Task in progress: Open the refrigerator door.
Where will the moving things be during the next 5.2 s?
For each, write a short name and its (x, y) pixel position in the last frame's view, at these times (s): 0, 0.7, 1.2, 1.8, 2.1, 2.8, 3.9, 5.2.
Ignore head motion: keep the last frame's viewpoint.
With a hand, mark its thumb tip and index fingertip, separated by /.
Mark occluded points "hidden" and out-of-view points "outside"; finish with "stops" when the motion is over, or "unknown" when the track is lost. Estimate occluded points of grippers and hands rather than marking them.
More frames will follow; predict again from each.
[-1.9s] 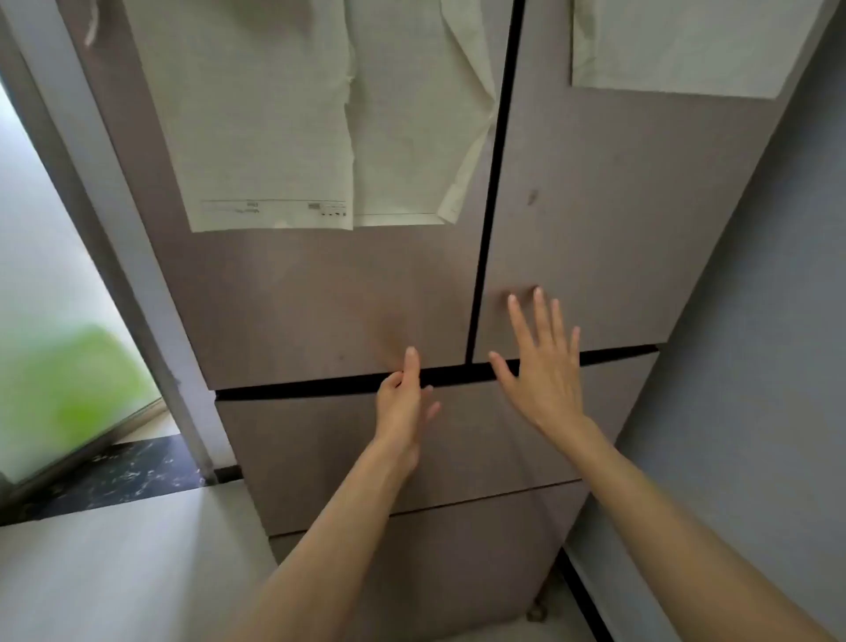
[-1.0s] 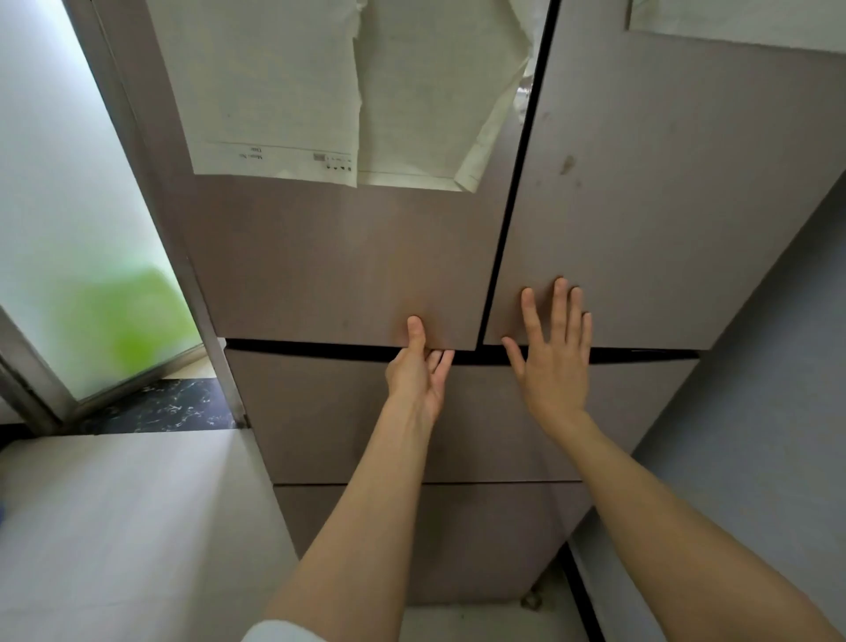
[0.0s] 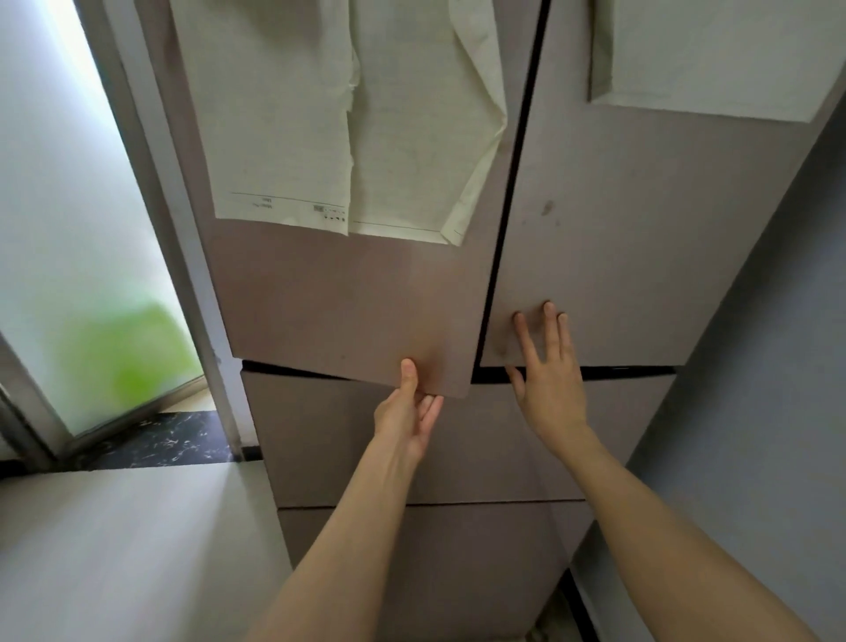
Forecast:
left refrigerator door with papers: (344, 205) (349, 223) (233, 211) (171, 172) (180, 166) (172, 165) stops
right refrigerator door with paper: (648, 192) (648, 192) (648, 192) (648, 192) (648, 192) (648, 192) (667, 114) outside
left hand: (414, 359)/(426, 373) (307, 446)/(325, 452) outside outside outside outside (488, 290)/(497, 225) (712, 396)/(765, 297)
right hand: (511, 374)/(521, 317) (453, 382)/(458, 357) (229, 532)/(263, 471) (110, 485)/(120, 403) outside/(7, 398) (182, 440)/(198, 332) (529, 267)/(553, 205) outside

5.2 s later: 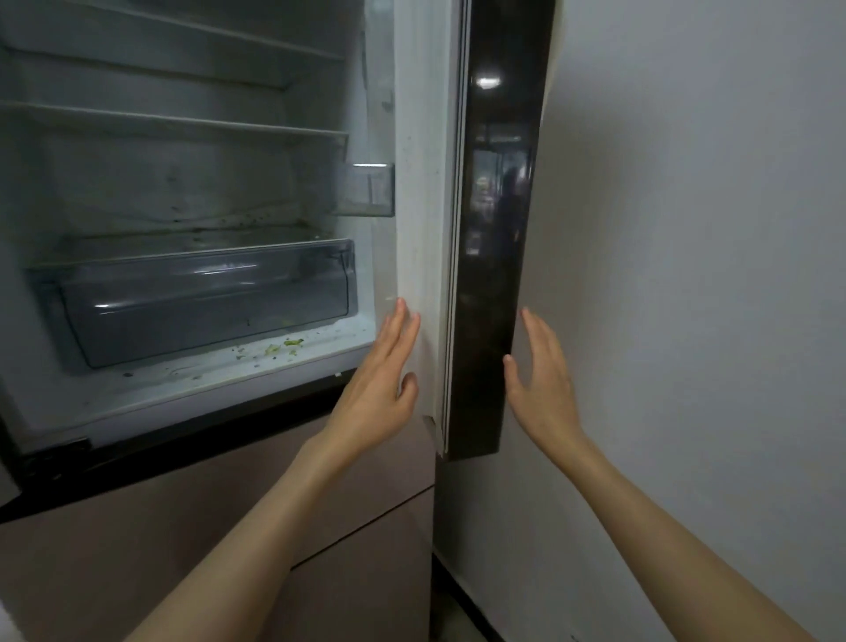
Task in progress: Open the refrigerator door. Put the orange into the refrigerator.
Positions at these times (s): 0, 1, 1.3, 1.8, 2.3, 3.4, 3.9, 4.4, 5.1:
right refrigerator door with paper: (463, 225) (509, 181) (517, 180) (506, 194) stops
clear plastic refrigerator drawer: (211, 304) (211, 304) (211, 304) (211, 304) (211, 304) (236, 304) (243, 320) (244, 324) (239, 315)
left hand: (417, 371)/(417, 302) (464, 272)/(465, 203) (482, 271)/(494, 206) (456, 313)/(448, 257) (248, 349)/(222, 299) (176, 291)/(164, 256) (158, 294)/(158, 270) (169, 298)/(160, 272) (212, 419)/(185, 377)
right hand: (504, 354)/(524, 306) (542, 308)/(574, 262) (555, 309)/(578, 263) (492, 338)/(504, 284) (317, 333)/(318, 282) (276, 275)/(281, 250) (291, 276)/(296, 255) (298, 281)/(301, 262) (292, 382)/(287, 339)

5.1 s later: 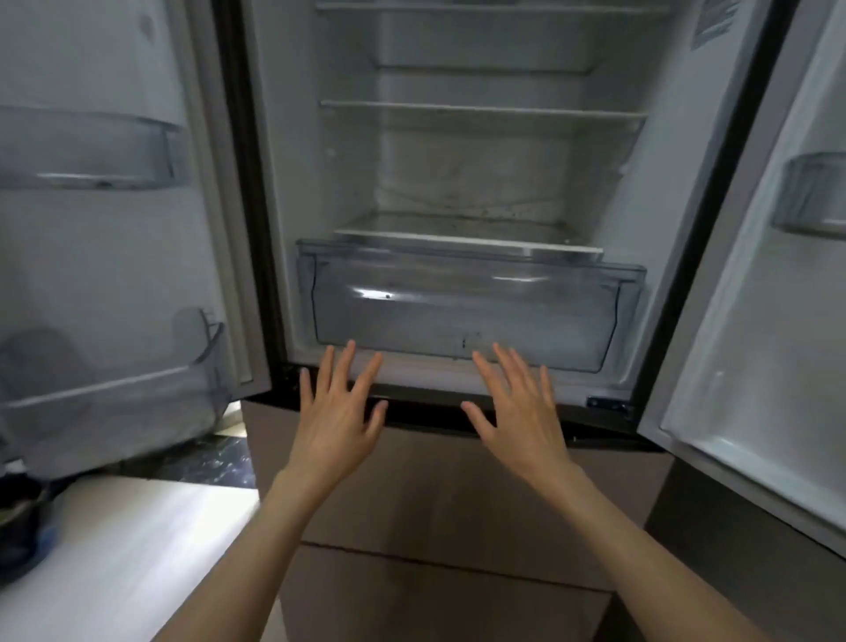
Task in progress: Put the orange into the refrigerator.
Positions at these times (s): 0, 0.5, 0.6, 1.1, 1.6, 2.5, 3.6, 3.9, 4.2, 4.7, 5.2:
left hand: (383, 401)/(377, 352) outside outside unknown
right hand: (464, 397)/(477, 349) outside/(198, 628) outside unknown

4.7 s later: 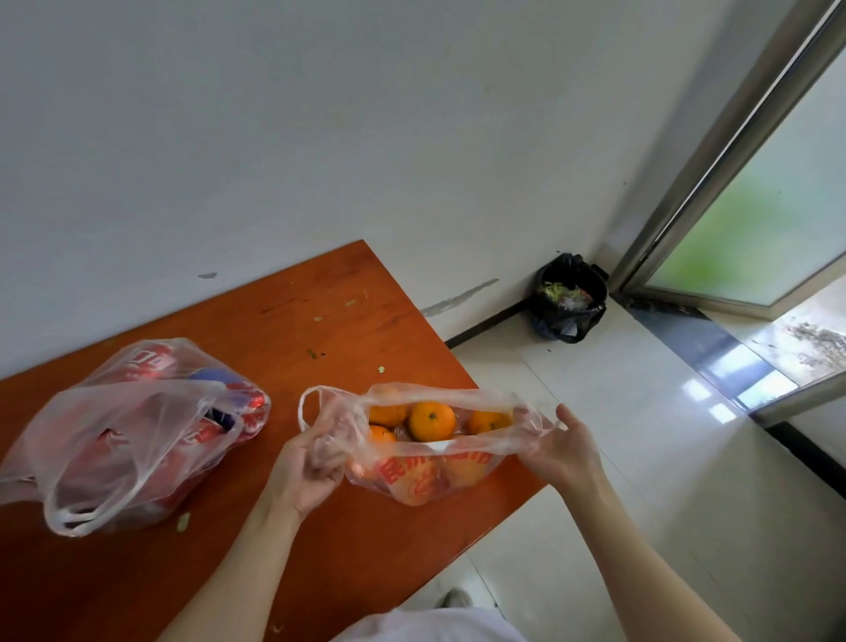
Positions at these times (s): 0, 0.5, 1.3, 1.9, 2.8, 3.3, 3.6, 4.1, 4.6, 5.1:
orange: (431, 421) (429, 422) (435, 419) (437, 421) (659, 592) outside hidden hidden hidden hidden
orange: (489, 424) (481, 424) (485, 425) (485, 428) outside hidden hidden hidden hidden hidden
left hand: (345, 417)/(355, 401) (397, 396)/(407, 391) (425, 417)/(447, 396) (426, 423)/(456, 391) (700, 629)/(669, 551) outside unknown
right hand: (553, 400)/(513, 395) (485, 387)/(480, 383) (478, 416)/(469, 403) (481, 438)/(471, 396) outside unknown

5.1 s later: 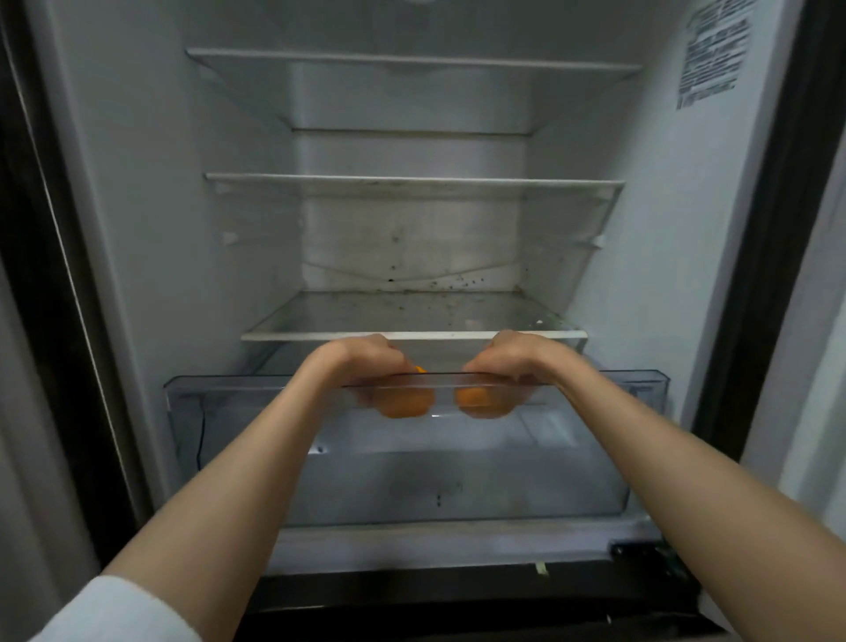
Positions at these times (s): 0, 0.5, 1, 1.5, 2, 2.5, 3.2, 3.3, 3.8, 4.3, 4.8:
orange: (403, 392) (402, 462) stops
orange: (486, 393) (495, 468) stops
left hand: (418, 376)/(401, 397) (409, 333)/(404, 351) (359, 497)/(352, 443) unknown
right hand: (458, 378)/(478, 385) (458, 343)/(477, 378) (407, 469)/(420, 408) unknown

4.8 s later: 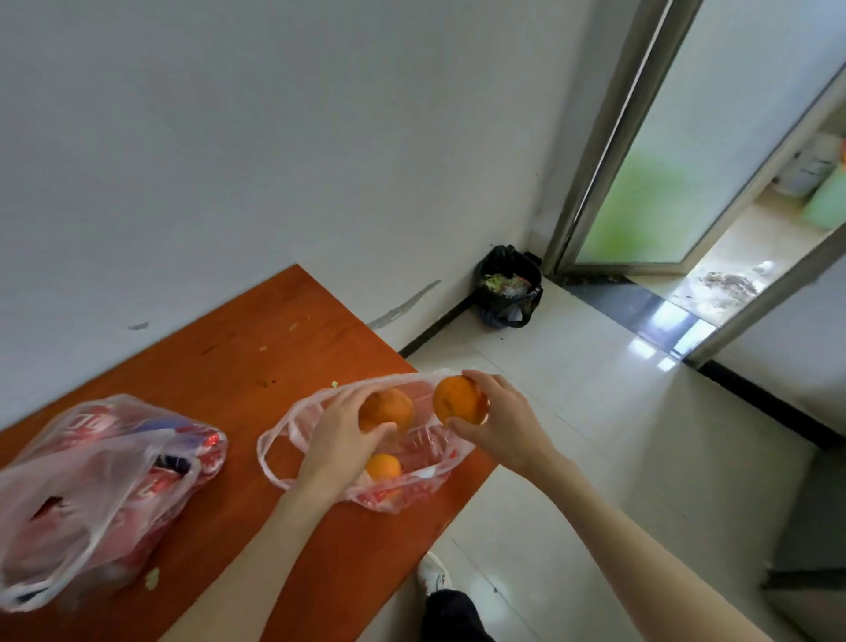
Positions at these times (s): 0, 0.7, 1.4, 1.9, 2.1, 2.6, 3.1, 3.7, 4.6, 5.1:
orange: (386, 410) (806, 621) hidden hidden hidden hidden hidden hidden hidden hidden
orange: (460, 400) outside hidden hidden hidden hidden hidden hidden hidden hidden
left hand: (396, 414)/(384, 376) (792, 589)/(806, 594) unknown
right hand: (439, 416)/(458, 364) outside unknown

